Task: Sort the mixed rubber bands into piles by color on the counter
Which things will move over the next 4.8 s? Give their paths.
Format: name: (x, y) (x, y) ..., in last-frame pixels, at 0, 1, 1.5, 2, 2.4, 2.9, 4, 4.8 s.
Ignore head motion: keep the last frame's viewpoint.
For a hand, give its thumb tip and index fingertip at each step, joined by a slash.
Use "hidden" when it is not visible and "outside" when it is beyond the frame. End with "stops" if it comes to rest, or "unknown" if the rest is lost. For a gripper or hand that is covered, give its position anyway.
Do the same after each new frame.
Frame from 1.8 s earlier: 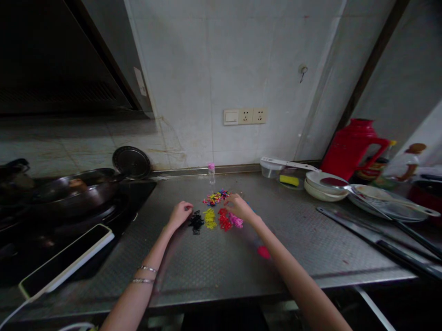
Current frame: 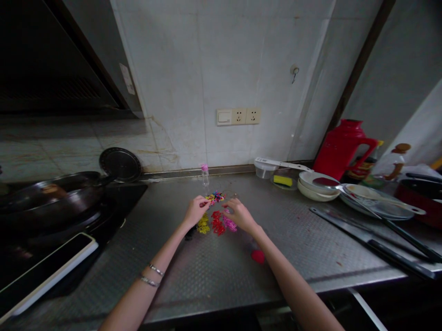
red rubber band: (205, 204) (220, 211) hidden hidden hidden hidden hidden hidden
left hand: (210, 203)/(212, 204) (220, 210)/(223, 210) (215, 205)/(219, 204) (197, 203)/(200, 203) (199, 208)/(200, 208) (198, 208)/(198, 210) (205, 200)/(207, 201) (195, 197)/(198, 203)
right hand: (222, 212)/(222, 207) (229, 205)/(226, 203) (227, 207)/(224, 207) (216, 216)/(215, 214) (221, 212)/(219, 211) (228, 207)/(226, 208) (232, 203)/(229, 202) (229, 195)/(226, 195)

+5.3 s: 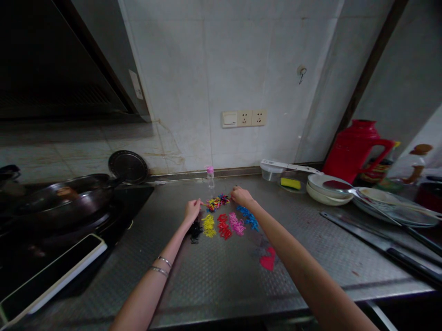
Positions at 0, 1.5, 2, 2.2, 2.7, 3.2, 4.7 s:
left hand: (200, 199)/(204, 205) (213, 209)/(212, 209) (210, 207)/(210, 209) (210, 208)/(210, 209) (207, 205)/(208, 207) (208, 204)/(208, 204) (202, 204)/(203, 205)
right hand: (233, 197)/(233, 198) (227, 212)/(225, 212) (227, 212)/(226, 212) (228, 212)/(226, 212) (229, 212)/(227, 212) (228, 212)/(226, 213) (227, 209)/(225, 208)

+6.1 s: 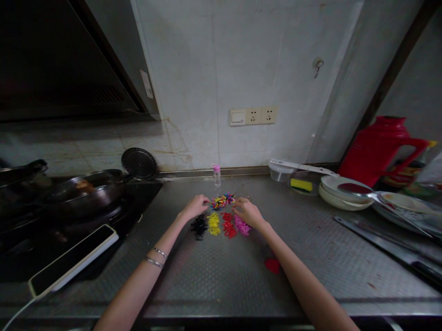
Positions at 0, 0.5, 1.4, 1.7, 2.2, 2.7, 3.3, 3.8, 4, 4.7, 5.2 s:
red rubber band: hidden (213, 203) (216, 203) (225, 213) hidden hidden hidden hidden hidden hidden hidden
left hand: (208, 206)/(211, 203) (213, 205)/(216, 205) (216, 204)/(218, 205) (224, 214)/(226, 214) (211, 203)/(213, 203) (206, 202)/(207, 201) (203, 203)/(206, 200) (203, 203)/(206, 201) (203, 203)/(207, 202) (209, 208)/(211, 207) (212, 206)/(213, 207)
right hand: (234, 209)/(233, 209) (239, 205)/(238, 206) (238, 204)/(239, 207) (238, 204)/(239, 207) (241, 203)/(239, 203) (237, 201)/(237, 202) (237, 199)/(237, 200) (234, 202)/(234, 203) (224, 213)/(222, 213) (234, 205)/(232, 204) (246, 200)/(245, 200)

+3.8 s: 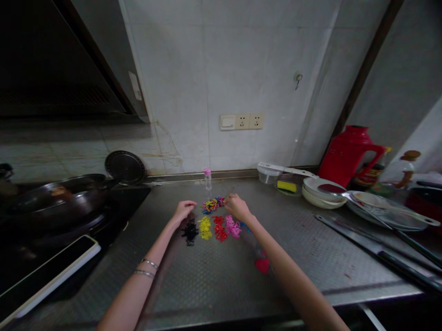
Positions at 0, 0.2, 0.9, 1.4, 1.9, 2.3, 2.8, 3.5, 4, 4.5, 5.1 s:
blue rubber band: hidden hidden (203, 212) (204, 211) (215, 201) (238, 209) hidden hidden hidden hidden hidden
left hand: (194, 207)/(197, 205) (194, 208)/(198, 206) (200, 212)/(202, 211) (203, 211)/(204, 212) (214, 202)/(216, 203) (238, 209)/(238, 206) (198, 199)/(199, 200) (194, 202)/(194, 206) stops
right hand: (225, 206)/(225, 206) (215, 216)/(213, 217) (224, 208)/(223, 208) (237, 203)/(235, 203) (242, 200)/(240, 200) (245, 199)/(244, 200) (242, 201)/(240, 202) (243, 224)/(241, 222) (246, 221)/(243, 222) (222, 209)/(217, 211) (211, 211)/(210, 213)

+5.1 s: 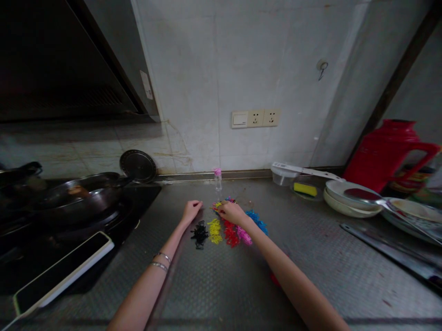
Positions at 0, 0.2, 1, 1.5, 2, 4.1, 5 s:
left hand: (203, 202)/(204, 207) (203, 203)/(203, 208) (203, 203)/(203, 208) (202, 202)/(203, 206) (226, 209)/(226, 206) (208, 203)/(209, 206) (204, 203)/(205, 208)
right hand: (221, 213)/(220, 214) (220, 211)/(219, 213) (207, 219)/(205, 219) (217, 205)/(215, 205) (239, 193)/(237, 193) unknown

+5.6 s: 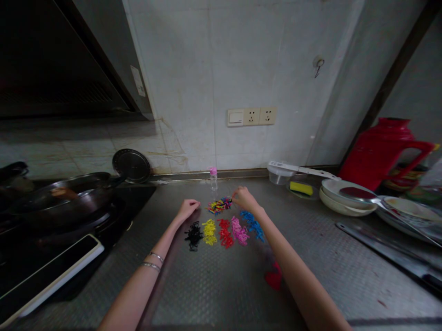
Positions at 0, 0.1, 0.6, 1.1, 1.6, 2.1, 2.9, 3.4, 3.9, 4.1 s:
yellow rubber band: hidden hidden (221, 199) (222, 200) (220, 200) (213, 206) (207, 221) hidden hidden hidden
left hand: (200, 203)/(201, 206) (202, 202)/(203, 204) (223, 204)/(224, 201) (224, 204)/(224, 202) (222, 202)/(222, 202) (215, 208)/(216, 209) (207, 222)/(209, 221) (198, 211)/(200, 211) stops
right hand: (234, 199)/(233, 199) (232, 197)/(231, 196) (225, 198)/(223, 199) (227, 200)/(225, 200) (229, 201)/(227, 201) (240, 210)/(239, 212) (234, 202)/(230, 200) (219, 208)/(215, 207) (227, 202)/(225, 202) (228, 202)/(227, 202)

